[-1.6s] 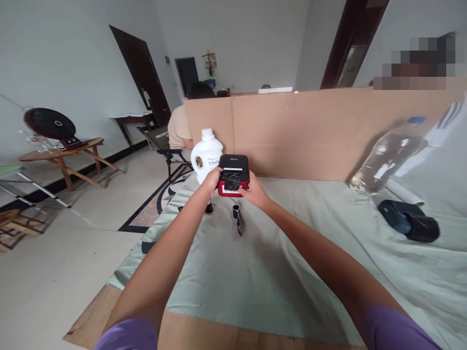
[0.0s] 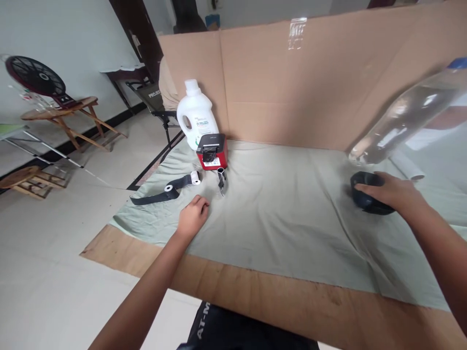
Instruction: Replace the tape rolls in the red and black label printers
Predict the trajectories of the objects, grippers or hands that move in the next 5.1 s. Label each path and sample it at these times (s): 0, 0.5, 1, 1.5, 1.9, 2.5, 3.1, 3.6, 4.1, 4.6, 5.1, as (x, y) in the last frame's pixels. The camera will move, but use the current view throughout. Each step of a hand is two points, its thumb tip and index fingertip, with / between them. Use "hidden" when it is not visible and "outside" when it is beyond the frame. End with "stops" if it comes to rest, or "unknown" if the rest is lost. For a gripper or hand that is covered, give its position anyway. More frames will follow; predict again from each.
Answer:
small black label printer: (372, 193) (278, 204) (279, 206) (280, 206) stops
left hand: (205, 206)/(209, 207) (206, 206)/(210, 204) (260, 217)/(260, 214) (257, 204)/(262, 193) (259, 206)/(266, 196) (261, 205)/(268, 198) (262, 205)/(268, 200) (261, 207)/(268, 205) (267, 204)/(269, 201) (271, 207)/(269, 199) (273, 207)/(268, 198)
right hand: (353, 183)/(367, 176) (263, 202)/(280, 190) (296, 191)/(292, 181) (301, 194)/(294, 183) (300, 194)/(295, 183) (304, 192)/(305, 182) (303, 192)/(304, 182) unknown

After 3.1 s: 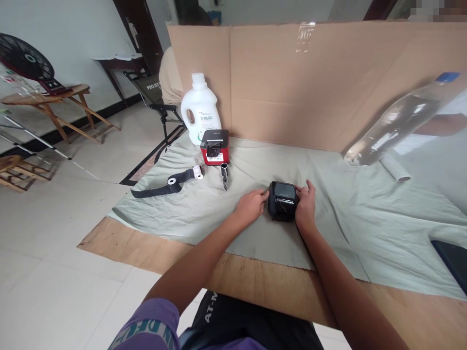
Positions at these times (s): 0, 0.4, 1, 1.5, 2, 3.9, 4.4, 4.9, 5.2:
small black label printer: (282, 201) (282, 203) (283, 202) (283, 200) (283, 200) hidden hidden (276, 180) (277, 183)
left hand: (264, 200)/(270, 196) (264, 202)/(270, 201) (271, 199)/(271, 197) (274, 202)/(271, 195) (276, 202)/(271, 194) unknown

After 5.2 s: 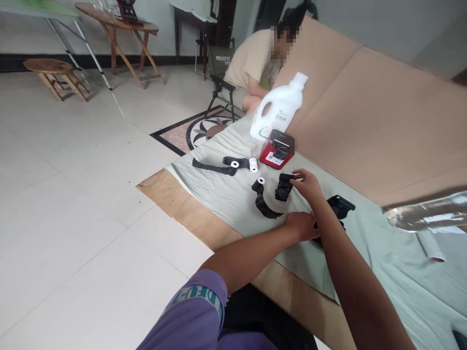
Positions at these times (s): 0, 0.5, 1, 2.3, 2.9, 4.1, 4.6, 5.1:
red and black label printer: (277, 150) (277, 150) (277, 150) (277, 150) (277, 150) (277, 150) (277, 150) (291, 157)
small black label printer: (336, 214) (333, 230) (333, 229) (329, 232) (348, 236) (438, 262) (434, 260) (434, 260)
thin black tape roll: (290, 180) (342, 223) (332, 225) hidden hidden hidden hidden hidden
left hand: (326, 231)/(317, 228) (326, 231)/(322, 223) (326, 235)/(330, 226) (325, 237)/(331, 235) (339, 252)/(353, 222) (400, 286)/(393, 275) (283, 136)/(280, 135) (287, 149)/(289, 151)
right hand: (292, 181)/(292, 176) (349, 225)/(350, 222) (336, 224)/(331, 219) (338, 228)/(332, 215) (349, 251)/(371, 235) (423, 258)/outside (297, 178)/(308, 165) (293, 172)/(308, 160)

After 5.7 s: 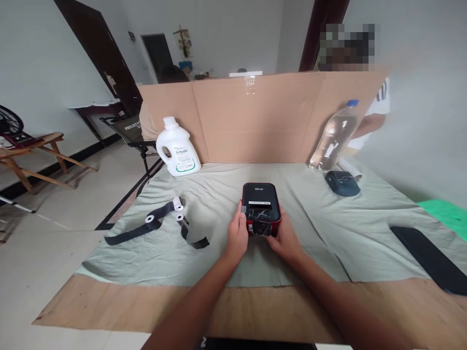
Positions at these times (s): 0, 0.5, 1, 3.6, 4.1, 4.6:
thick white roll with black tape: (178, 204) (178, 204) (178, 204) (178, 202) (170, 194) (231, 191)
left hand: (242, 212)/(243, 200) (244, 217)/(241, 203) (246, 216)/(247, 213) unknown

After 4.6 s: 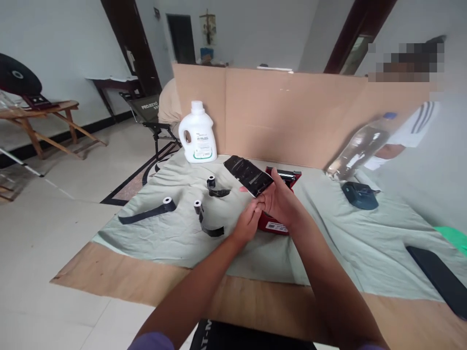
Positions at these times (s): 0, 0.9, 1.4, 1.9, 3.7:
thick white roll with black tape: (261, 185) (289, 183) (283, 204) (276, 205) hidden
left hand: (261, 207)/(266, 205) (260, 208)/(261, 204) (262, 209)/(265, 207) (275, 221)/(279, 213) (276, 221)/(265, 195)
right hand: (269, 166)/(245, 184) (284, 172)/(284, 177) (278, 198)/(273, 196) (273, 195)/(267, 196) unknown

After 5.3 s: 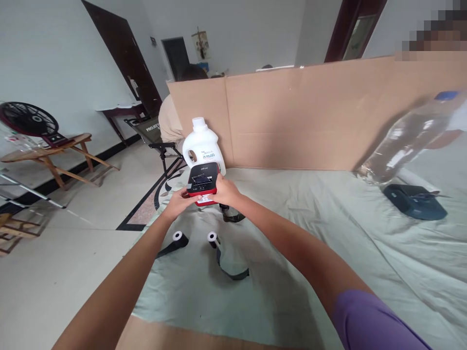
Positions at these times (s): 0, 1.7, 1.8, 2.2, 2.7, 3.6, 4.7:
small black label printer: (414, 202) (414, 202) (414, 202) (384, 202) (329, 228) (318, 237) (316, 236)
right hand: (208, 198)/(212, 181) (435, 224)/outside (426, 220)/(460, 218) (371, 210)/(400, 209) (317, 235)/(342, 235) (343, 219)/(332, 207) (338, 222)/(332, 206)

